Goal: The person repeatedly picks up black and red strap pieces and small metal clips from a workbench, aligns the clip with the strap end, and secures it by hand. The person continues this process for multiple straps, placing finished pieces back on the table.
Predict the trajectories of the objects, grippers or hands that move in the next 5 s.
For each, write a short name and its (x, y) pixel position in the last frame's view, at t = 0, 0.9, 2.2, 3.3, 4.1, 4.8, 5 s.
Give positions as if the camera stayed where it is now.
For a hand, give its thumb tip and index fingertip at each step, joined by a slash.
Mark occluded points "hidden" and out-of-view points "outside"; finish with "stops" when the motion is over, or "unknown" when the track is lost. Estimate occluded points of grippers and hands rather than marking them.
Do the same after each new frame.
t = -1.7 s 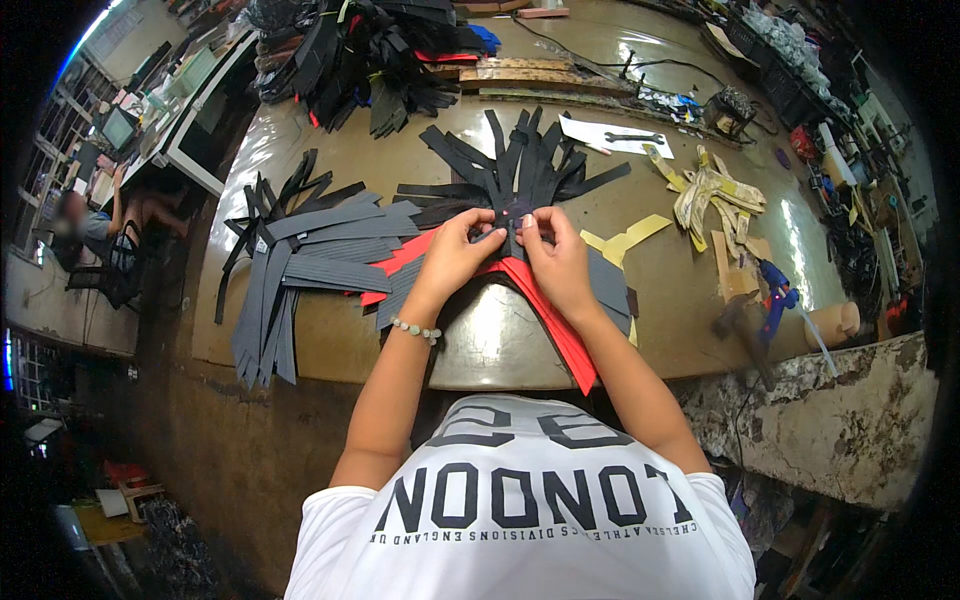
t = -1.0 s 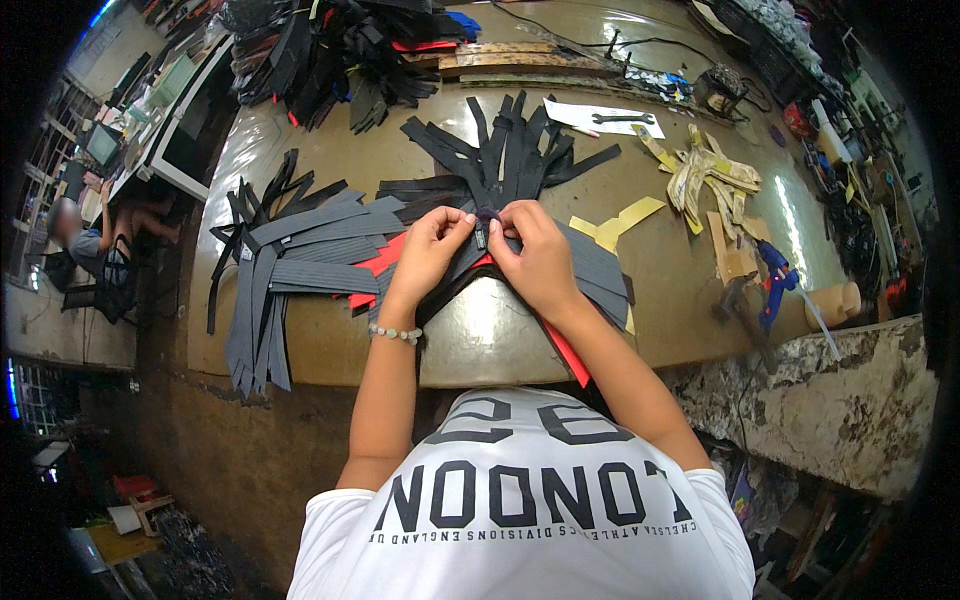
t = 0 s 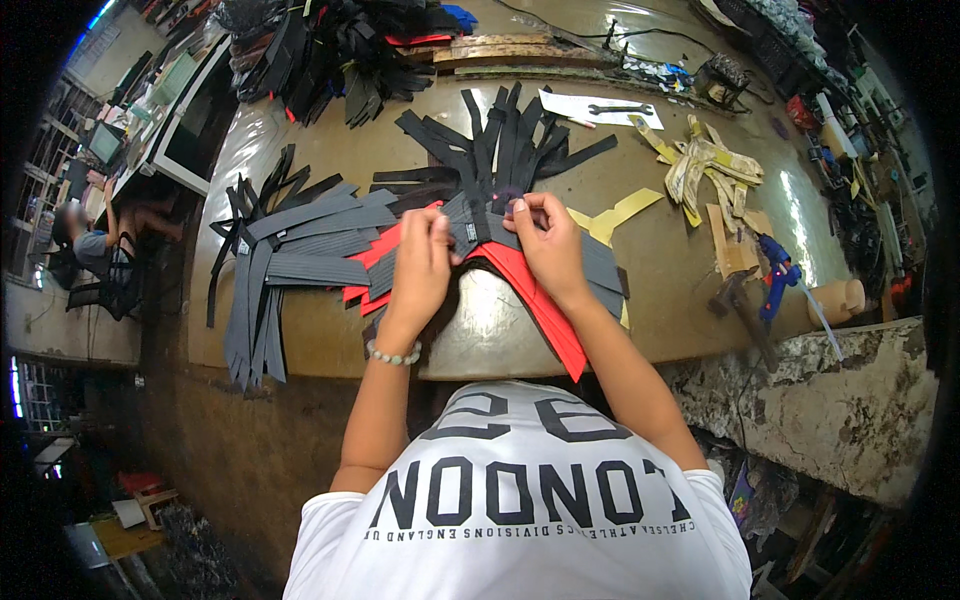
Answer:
small purple thread snips: (507, 201) (542, 169) (471, 230) (583, 170) (547, 184) (518, 195) (506, 196)
gray Y-shaped strap piece: (477, 225) (476, 220) (470, 237) (460, 181) (501, 212) stops
left hand: (439, 221)/(435, 225) (462, 226)/(462, 221) (456, 241)/(450, 246) (400, 175)/(404, 164) (502, 223)/(476, 202) (492, 196)/(483, 193) (481, 194)/(474, 197)
right hand: (516, 201)/(515, 204) (558, 183)/(542, 186) (475, 241)/(484, 230) (600, 175)/(591, 168) (742, 272)/(747, 267) (521, 198)/(525, 198) (511, 206)/(520, 206)

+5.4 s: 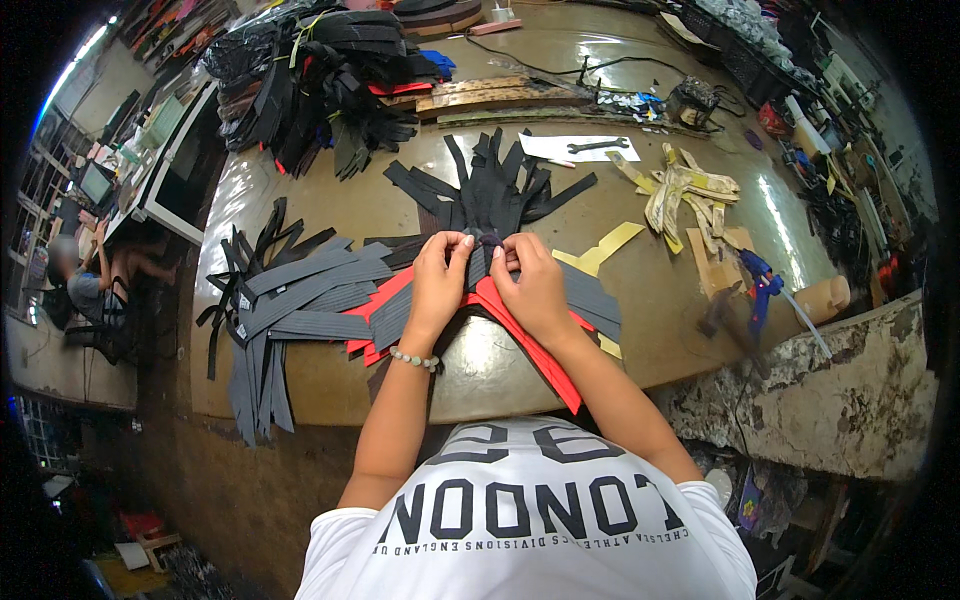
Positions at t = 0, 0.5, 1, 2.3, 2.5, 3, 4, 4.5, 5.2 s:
small purple thread snips: (490, 240) (505, 237) (530, 220) (497, 238) (497, 230) (496, 228) (474, 251) (470, 229) (460, 266)
gray Y-shaped strap piece: (482, 258) (484, 251) (490, 264) (464, 254) (465, 257) (471, 259) (464, 262) (458, 258) (455, 259)
left hand: (467, 239)/(460, 243) (305, 250)/(309, 248) (494, 288)/(484, 253) (450, 268)/(443, 261) (451, 271)/(441, 250) (480, 264)/(471, 253) (441, 247)/(442, 249) (464, 290)/(460, 274) (444, 291)/(436, 289)
right hand: (497, 255)/(506, 253) (508, 243)/(510, 244) (542, 225)/(536, 226) (501, 250)/(505, 245) (501, 238)/(503, 235) (506, 237)/(507, 233) (484, 252)/(492, 248) (481, 236)/(485, 234) (468, 267)/(471, 257)

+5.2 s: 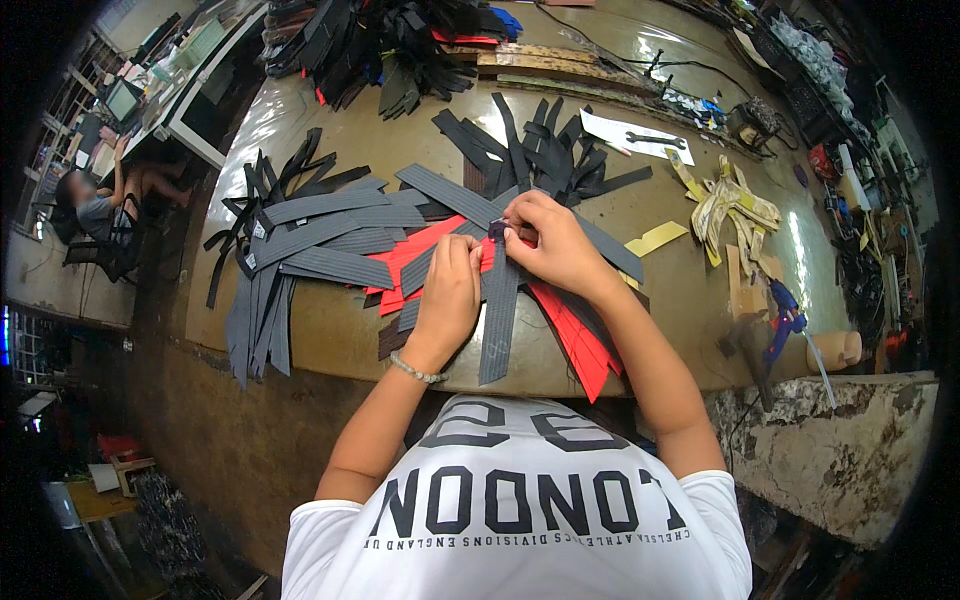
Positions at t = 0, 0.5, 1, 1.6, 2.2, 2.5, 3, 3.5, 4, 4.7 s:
small purple thread snips: (499, 229) (503, 225) (504, 224) (592, 240) (650, 308) (676, 284) (752, 285) (538, 211) (524, 233) (540, 202)
gray Y-shaped strap piece: (497, 222) (500, 222) (503, 221) (505, 223) (261, 221) stops
gray Y-shaped strap piece: (519, 271) (519, 271) (566, 338) (572, 341) (572, 341) (574, 349) (514, 246) (517, 247) (506, 252) (516, 247)
left hand: (478, 252)/(469, 249) (472, 249)/(465, 248) (582, 352)/(587, 337) (506, 247)/(493, 229) (252, 226)/(241, 221) (562, 368)/(546, 335) (507, 270)/(485, 237) (500, 235)/(497, 230) (495, 234)/(489, 237) (524, 345)/(514, 333)
right hand: (508, 233)/(512, 223) (513, 231)/(517, 223) (516, 232)/(523, 228) (593, 252)/(590, 252) (658, 318)/(654, 317) (687, 302)/(688, 298) (747, 297)/(742, 298) (535, 218)/(541, 226) (521, 241)/(533, 239) (547, 207)/(544, 213)

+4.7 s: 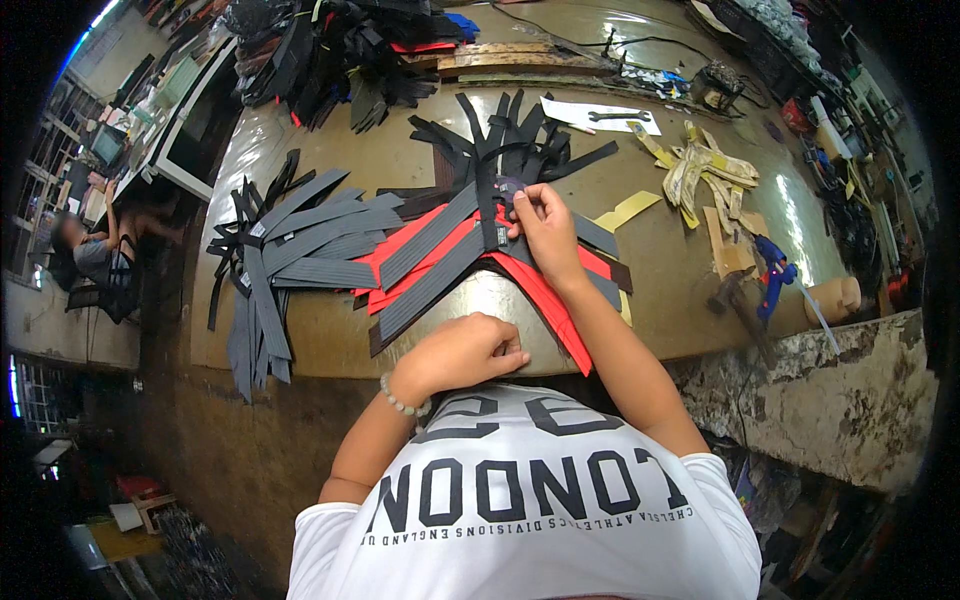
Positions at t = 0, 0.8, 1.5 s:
small purple thread snips: (509, 189) (485, 221) (482, 234)
left hand: (510, 328)/(500, 318) (474, 241)/(471, 249) (466, 246)/(463, 249)
right hand: (516, 193)/(515, 200) (492, 226)/(496, 223) (485, 245)/(496, 237)

